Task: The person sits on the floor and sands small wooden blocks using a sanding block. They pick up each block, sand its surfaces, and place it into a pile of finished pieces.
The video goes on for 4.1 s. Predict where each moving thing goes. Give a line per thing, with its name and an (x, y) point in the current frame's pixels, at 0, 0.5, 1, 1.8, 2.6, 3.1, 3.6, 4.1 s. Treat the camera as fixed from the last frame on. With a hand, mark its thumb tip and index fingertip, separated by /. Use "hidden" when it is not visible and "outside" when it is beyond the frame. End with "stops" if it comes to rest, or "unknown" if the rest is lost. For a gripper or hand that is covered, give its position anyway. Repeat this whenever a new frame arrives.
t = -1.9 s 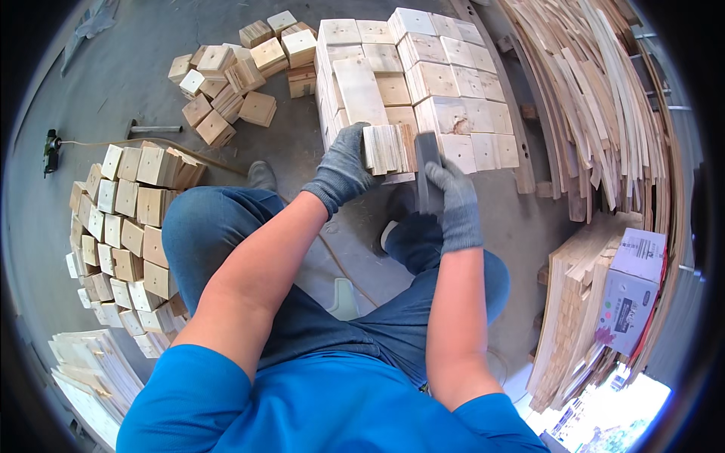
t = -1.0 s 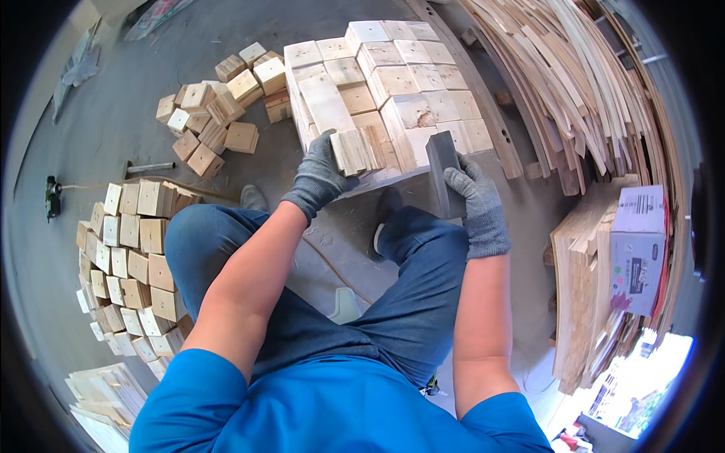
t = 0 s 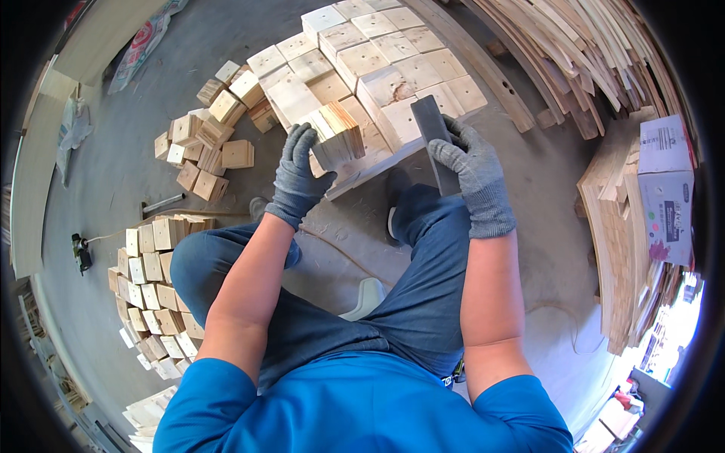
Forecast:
layered wooden block: (333, 136) (337, 144) (343, 141) stops
dark gray sanding block: (437, 144) (425, 149) (350, 173) (356, 184) (373, 184) (349, 91) (371, 172) (344, 92)
left hand: (330, 171)/(313, 130) (335, 179)/(297, 126) (350, 172)/(316, 127) stops
right hand: (432, 144)/(440, 121) (415, 155)/(437, 127) (343, 198)/(346, 159) (348, 206)/(355, 168) (363, 205)/(373, 164) (339, 106)/(351, 74) (362, 195)/(371, 154) (338, 103)/(348, 76)

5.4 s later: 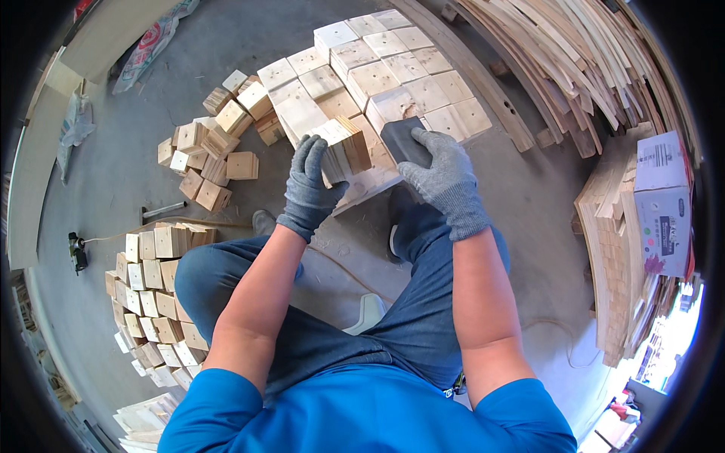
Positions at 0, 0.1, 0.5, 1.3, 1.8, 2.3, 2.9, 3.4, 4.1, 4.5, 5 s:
layered wooden block: (340, 149) (344, 151) (352, 160) (354, 161) (358, 160) stops
dark gray sanding block: (409, 145) (409, 146) (412, 151) (394, 176) (404, 159) (405, 163) (394, 162) (390, 185) (382, 168) (385, 173) (382, 115)
left hand: (341, 181)/(324, 140) (343, 187)/(328, 149) (349, 198)/(343, 158) (356, 192)/(329, 145) (357, 190)/(332, 146) (360, 190)/(334, 146) (359, 190)/(334, 147) (362, 191)/(336, 146) stops
right hand: (407, 166)/(420, 133) (406, 168)/(420, 135) (409, 170)/(423, 138) (385, 199)/(401, 163) (391, 177)/(411, 146) (391, 182)/(407, 151) (384, 186)/(399, 150) (378, 206)/(387, 172) (371, 188)/(380, 154) (374, 196)/(384, 160) (372, 134)/(383, 103)

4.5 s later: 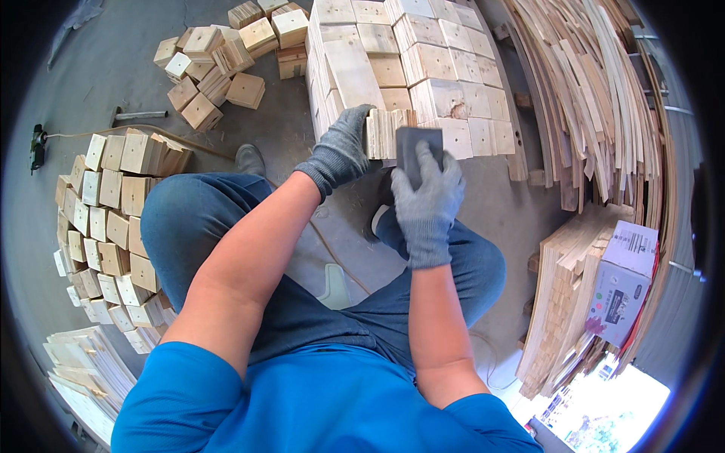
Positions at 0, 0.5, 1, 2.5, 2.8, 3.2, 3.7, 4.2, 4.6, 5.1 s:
dark gray sanding block: (420, 157) (438, 101) (415, 169) (425, 156) (426, 201) (419, 107) (402, 176) (398, 131) (398, 144) (403, 155)
right hand: (400, 175)/(424, 145) (421, 114)/(444, 91) (400, 190)/(420, 156) (409, 173)/(435, 145) (409, 215)/(437, 185) (408, 127)/(426, 97) (385, 197)/(405, 162) (382, 153)/(402, 119) (383, 165)/(400, 131) (390, 175)/(408, 140)

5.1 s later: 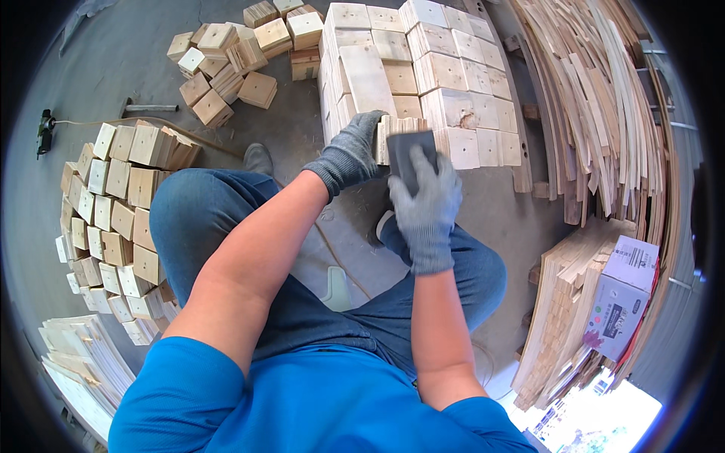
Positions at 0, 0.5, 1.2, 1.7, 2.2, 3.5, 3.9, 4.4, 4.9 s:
dark gray sanding block: (412, 162) (420, 107) (421, 148) (429, 180) (435, 119) (464, 214) (474, 204) stops
left hand: (391, 168)/(382, 115) (395, 165)/(385, 113) (390, 165)/(382, 114) (392, 165)/(385, 116) (394, 165)/(383, 114) (385, 170)/(378, 107) (378, 164)/(373, 108) (381, 157)/(399, 111) (372, 183)/(399, 148)
right hand: (398, 181)/(418, 148) (409, 127)/(424, 98) (408, 165)/(426, 134) (412, 194)/(436, 165) (419, 136)/(442, 112) (455, 221)/(477, 195) (476, 208)/(488, 183) stops

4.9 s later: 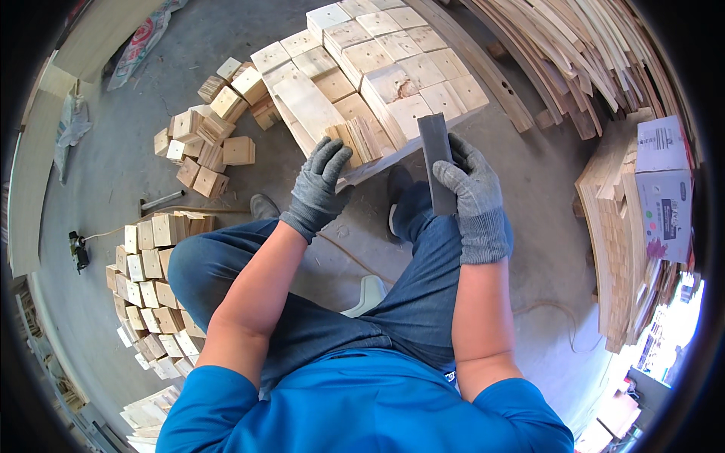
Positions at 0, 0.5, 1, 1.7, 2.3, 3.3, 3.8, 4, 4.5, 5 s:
layered wooden block: (353, 142) (352, 145) (357, 147) (365, 142) stops
dark gray sanding block: (438, 164) (417, 174) (388, 151) (403, 171) (399, 160) (400, 168) (379, 122) (403, 167) (376, 107) (393, 142)
left hand: (347, 188)/(347, 148) (358, 180)/(318, 123) (363, 175)/(331, 127) (362, 166)/(336, 128) stops
right hand: (436, 167)/(447, 138) (408, 187)/(428, 150) (380, 171)/(387, 136) (390, 189)/(401, 154) (387, 179)/(394, 144) (387, 184)/(395, 149) (372, 141)/(379, 110) (389, 185)/(398, 152) (368, 128)/(375, 97) (383, 159)/(391, 126)

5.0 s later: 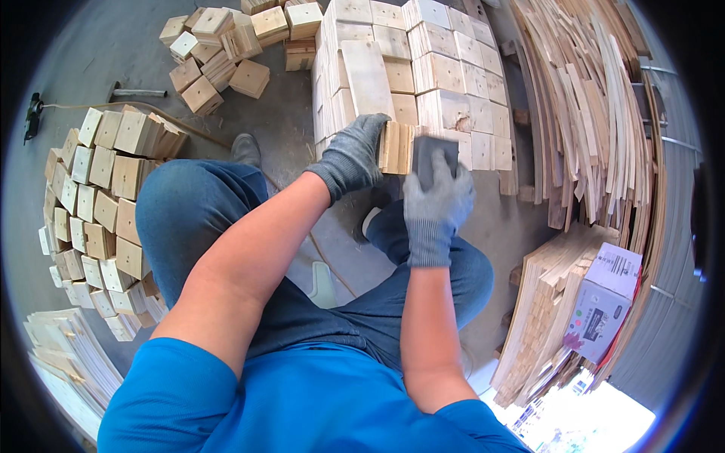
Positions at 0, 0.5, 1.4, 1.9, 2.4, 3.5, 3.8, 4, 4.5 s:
layered wooden block: (403, 147) (396, 146) (398, 119) (330, 90) (226, 3) (202, 323) stops
dark gray sanding block: (435, 165) (426, 144) (403, 225) (389, 224) (390, 210) (355, 184) (374, 190) stops
left hand: (386, 168)/(385, 118) (386, 166)/(382, 118) (394, 152)/(374, 87) (306, 94)/(324, 85) (190, 35)/(219, 5) (201, 323)/(198, 319) (206, 319)/(205, 318) (202, 316)/(204, 317) (200, 317)/(202, 318)
right hand: (417, 175)/(441, 151) (408, 159)/(433, 132) (384, 244)/(411, 216) (375, 241)/(400, 209) (376, 229)/(395, 198) (352, 205)/(365, 167) (365, 209)/(381, 174) stops

